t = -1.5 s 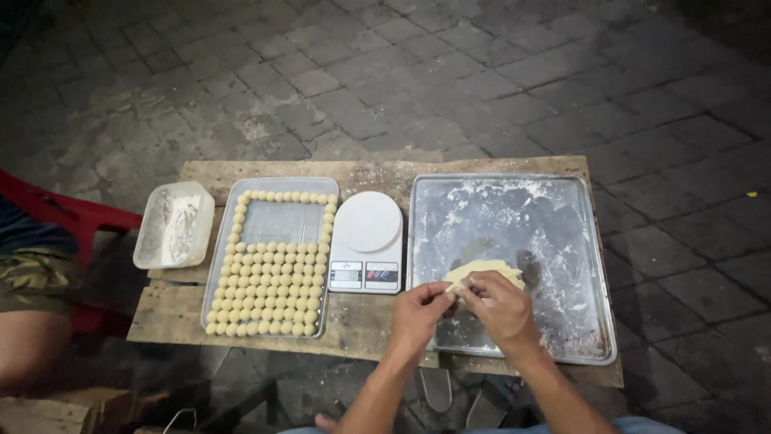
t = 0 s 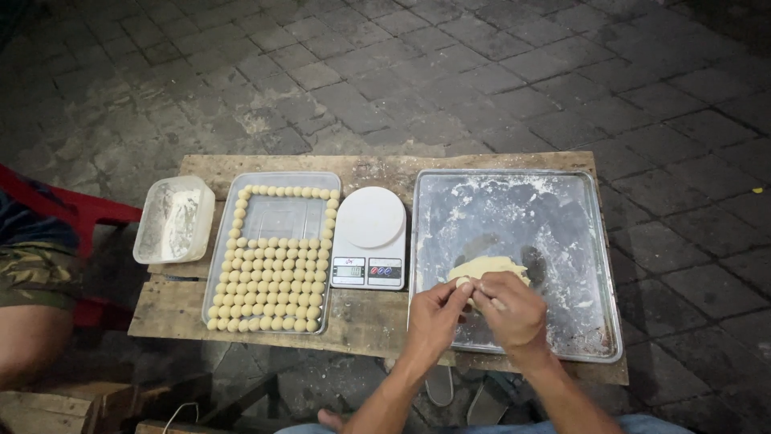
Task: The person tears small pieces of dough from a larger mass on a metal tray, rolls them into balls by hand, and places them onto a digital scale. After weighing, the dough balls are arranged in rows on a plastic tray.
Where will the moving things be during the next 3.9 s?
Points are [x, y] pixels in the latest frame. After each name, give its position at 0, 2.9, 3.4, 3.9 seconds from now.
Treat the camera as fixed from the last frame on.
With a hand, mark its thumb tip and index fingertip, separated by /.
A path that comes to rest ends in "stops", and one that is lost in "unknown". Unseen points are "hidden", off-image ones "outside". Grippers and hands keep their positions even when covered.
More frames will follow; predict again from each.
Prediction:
left hand: [469, 284]/[479, 281] outside unknown
right hand: [473, 292]/[473, 281] outside outside outside

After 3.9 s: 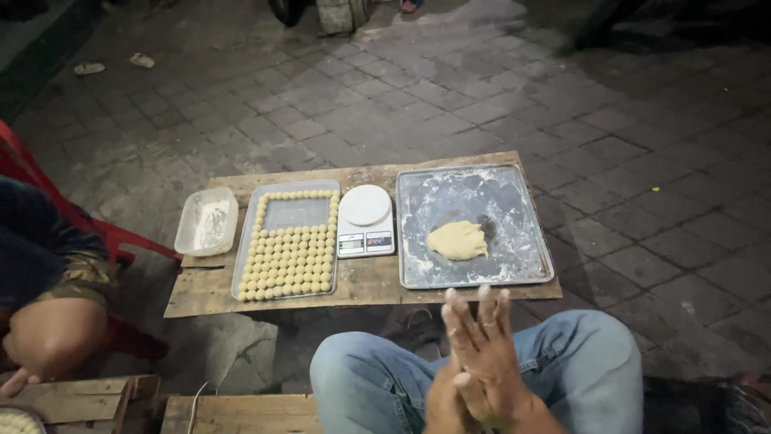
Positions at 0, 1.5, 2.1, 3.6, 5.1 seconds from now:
left hand: [448, 345]/[482, 351] [321, 213]/[323, 223] [338, 215]/[332, 204] [462, 277]/[466, 267] [459, 273]/[462, 267]
right hand: [449, 388]/[443, 319] [506, 250]/[499, 248] [503, 255]/[504, 251] [480, 263]/[487, 256] [490, 266]/[497, 258]

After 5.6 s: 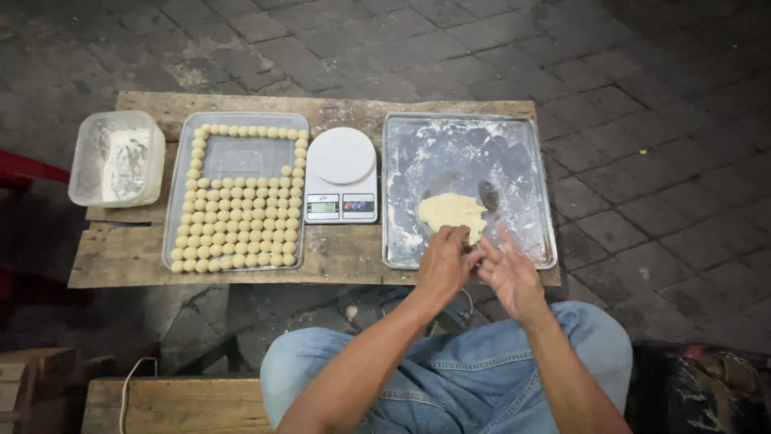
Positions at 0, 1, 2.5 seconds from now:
small dough piece: [446, 222] [347, 158] [388, 154]
left hand: [477, 255]/[469, 234] [411, 228]/[398, 222] [390, 163]/[388, 162]
right hand: [510, 247]/[498, 225] [499, 245]/[494, 235] [463, 206]/[465, 195]

